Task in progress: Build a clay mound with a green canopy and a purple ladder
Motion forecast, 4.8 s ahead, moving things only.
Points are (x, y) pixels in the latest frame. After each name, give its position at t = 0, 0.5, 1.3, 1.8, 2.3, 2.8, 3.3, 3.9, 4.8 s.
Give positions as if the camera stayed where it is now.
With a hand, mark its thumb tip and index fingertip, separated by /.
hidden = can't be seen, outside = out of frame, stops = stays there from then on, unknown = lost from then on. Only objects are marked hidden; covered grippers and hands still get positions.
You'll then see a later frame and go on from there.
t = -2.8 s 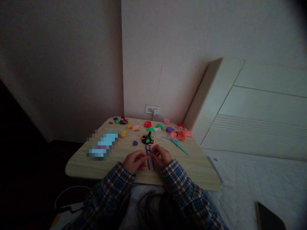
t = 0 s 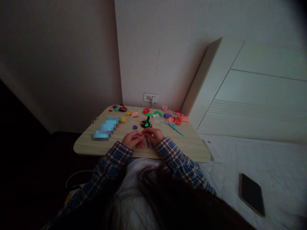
right hand: (145, 134)/(142, 134) (146, 136)/(149, 137) (150, 133)/(148, 133) (151, 133)/(149, 133) (149, 135)/(150, 137) stops

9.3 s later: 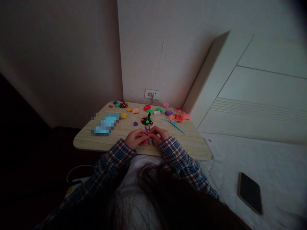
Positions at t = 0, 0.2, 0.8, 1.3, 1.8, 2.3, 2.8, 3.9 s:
left hand: (151, 137)/(148, 136) (151, 137)/(147, 137) (150, 136)/(147, 137) (150, 136)/(147, 137) (150, 136)/(146, 136) (150, 135)/(146, 135) (148, 132)/(145, 133) (142, 128)/(143, 131)
right hand: (148, 134)/(149, 135) (147, 136)/(147, 133) (148, 135)/(148, 135) (148, 135)/(148, 135) (147, 136)/(147, 133) (148, 135)/(148, 135) (148, 136)/(148, 137) (144, 142)/(144, 140)

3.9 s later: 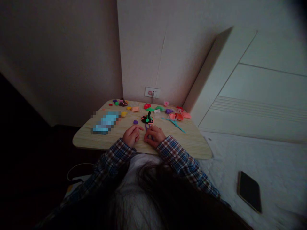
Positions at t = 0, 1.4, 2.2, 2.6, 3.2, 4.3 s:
left hand: (142, 126)/(143, 130) (133, 125)/(138, 125) (135, 121)/(139, 122) (137, 126)/(141, 128) (136, 126)/(141, 129) (129, 125)/(131, 132)
right hand: (144, 141)/(144, 139) (151, 132)/(149, 132) (153, 131)/(152, 130) (154, 131)/(153, 131) (152, 122)/(151, 124) (156, 122)/(153, 121)

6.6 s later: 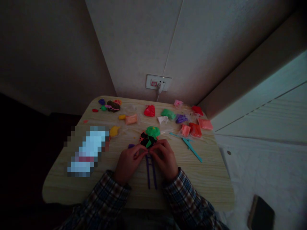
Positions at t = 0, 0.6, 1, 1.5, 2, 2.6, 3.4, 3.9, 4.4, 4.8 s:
right hand: (151, 151)/(150, 151) (151, 152)/(149, 151) (151, 152)/(150, 151) (150, 152)/(150, 153) (152, 151)/(151, 151) (152, 151)/(150, 151) (157, 151)/(152, 151) (157, 152)/(152, 152) (157, 153)/(150, 152) (157, 156)/(149, 150)

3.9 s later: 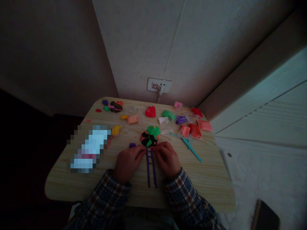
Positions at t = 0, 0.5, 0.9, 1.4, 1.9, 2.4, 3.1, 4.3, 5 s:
purple clay ladder: (151, 166) (151, 167) (151, 166) (151, 166) (151, 165) (149, 165) (149, 157) stops
left hand: (145, 151)/(146, 152) (145, 151)/(146, 151) (145, 151)/(145, 151) (144, 152)/(145, 151) (144, 151)/(145, 151) (147, 150)/(143, 150) (136, 149)/(141, 147) (132, 145)/(135, 147) (114, 105)/(118, 106)
right hand: (157, 151)/(152, 151) (157, 153)/(150, 151) (157, 155)/(149, 150) (155, 157)/(145, 149) (159, 155)/(150, 147) (160, 154)/(151, 149) (161, 154)/(151, 150) (151, 136)/(150, 131) (150, 126)/(151, 121)

